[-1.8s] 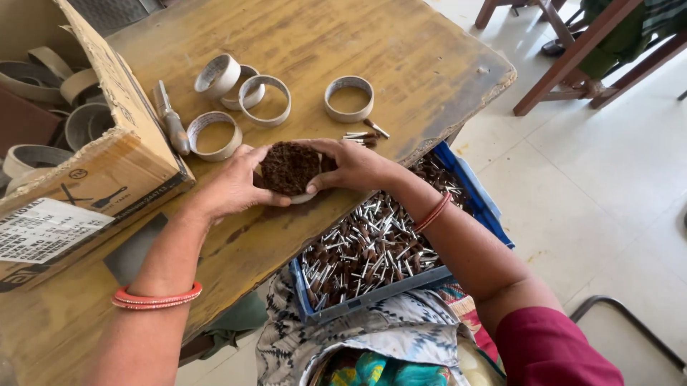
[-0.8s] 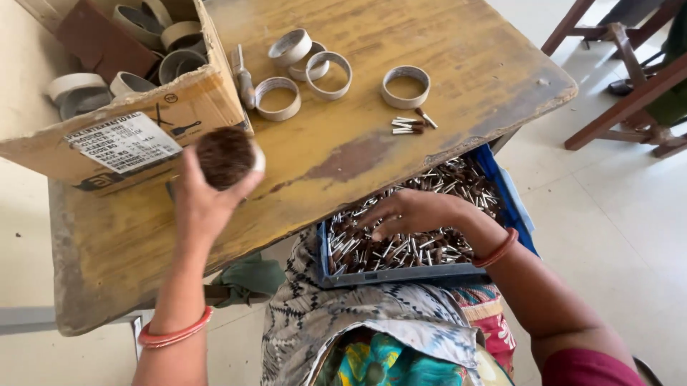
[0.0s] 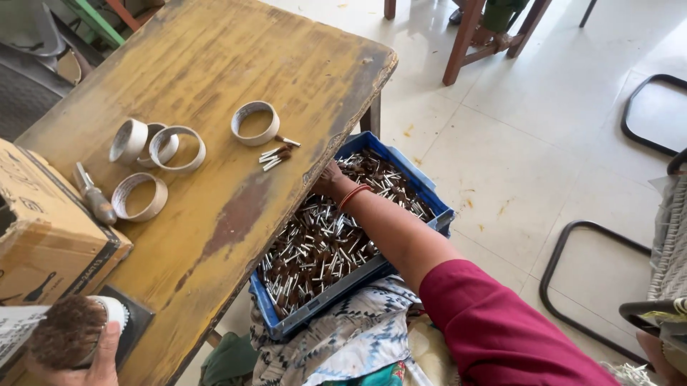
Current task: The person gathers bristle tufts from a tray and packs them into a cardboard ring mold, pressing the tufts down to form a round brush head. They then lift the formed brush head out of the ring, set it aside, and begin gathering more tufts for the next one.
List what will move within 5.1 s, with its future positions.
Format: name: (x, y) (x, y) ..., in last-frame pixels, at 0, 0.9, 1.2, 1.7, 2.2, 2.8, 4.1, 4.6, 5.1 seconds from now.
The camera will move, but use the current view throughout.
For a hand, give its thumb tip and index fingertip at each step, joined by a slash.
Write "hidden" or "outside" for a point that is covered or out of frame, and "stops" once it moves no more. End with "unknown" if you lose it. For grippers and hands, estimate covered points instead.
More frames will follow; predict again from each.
round bundle of brown bristle tufts in a cardboard ring: (77, 330) (122, 302) (106, 310) (109, 298) (138, 302) (126, 299) (120, 311) (122, 303) (131, 301)
left hand: (111, 326)/(49, 327) (151, 301)/(101, 294) (154, 310)/(56, 308) (151, 296)/(58, 301) (173, 303)/(101, 293) (157, 300)/(79, 301) (160, 306)/(78, 305) (158, 301)/(82, 300) (168, 302)/(85, 301)
right hand: (296, 174)/(293, 163) (288, 181)/(283, 167) (291, 181)/(283, 168) (295, 175)/(284, 158) (296, 177)/(288, 163) (297, 173)/(290, 159) (298, 175)/(290, 160) (297, 174)/(288, 157) (312, 170)/(303, 152)

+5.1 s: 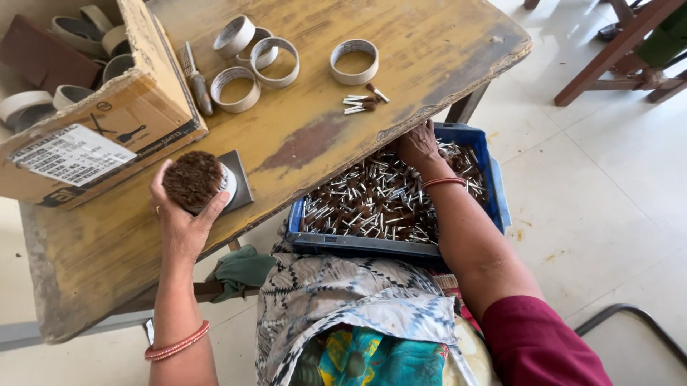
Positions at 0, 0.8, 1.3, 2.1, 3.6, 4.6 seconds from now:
round bundle of brown bristle tufts in a cardboard ring: (199, 182) (198, 178) (191, 183) (207, 187) (198, 192) (196, 165)
left hand: (227, 198)/(164, 164) (194, 187)/(137, 153) (220, 198)/(150, 169) (236, 208)/(181, 170) (225, 210)/(181, 176) (227, 179)/(181, 157)

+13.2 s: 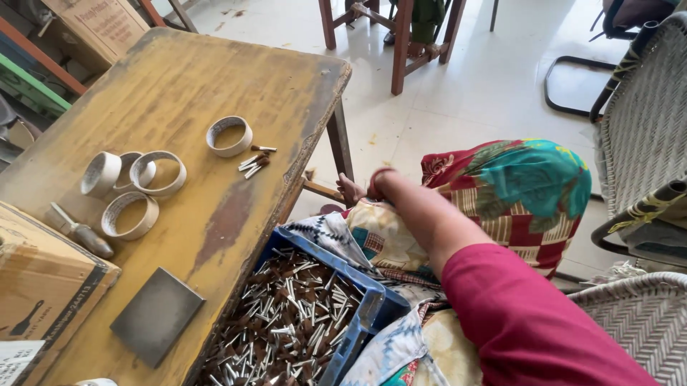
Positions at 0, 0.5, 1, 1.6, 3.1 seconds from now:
blue plastic tray of bristle tufts: (295, 327) (295, 327) (310, 242) (309, 234) (337, 210)
empty cardboard ring: (229, 136) (229, 136) (229, 136) (229, 136) (212, 186)
right hand: (329, 178)/(340, 189) (347, 226)/(346, 225) (346, 207)/(339, 191) (380, 185)/(372, 163) (388, 188)/(381, 169)

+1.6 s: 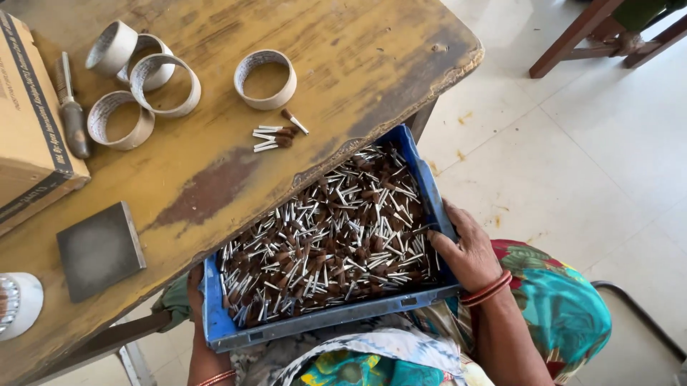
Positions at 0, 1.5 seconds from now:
blue plastic tray of bristle tufts: (324, 238) (349, 267)
empty cardboard ring: (265, 79) (229, 154)
left hand: (192, 273)/(199, 260) (206, 188)/(205, 172)

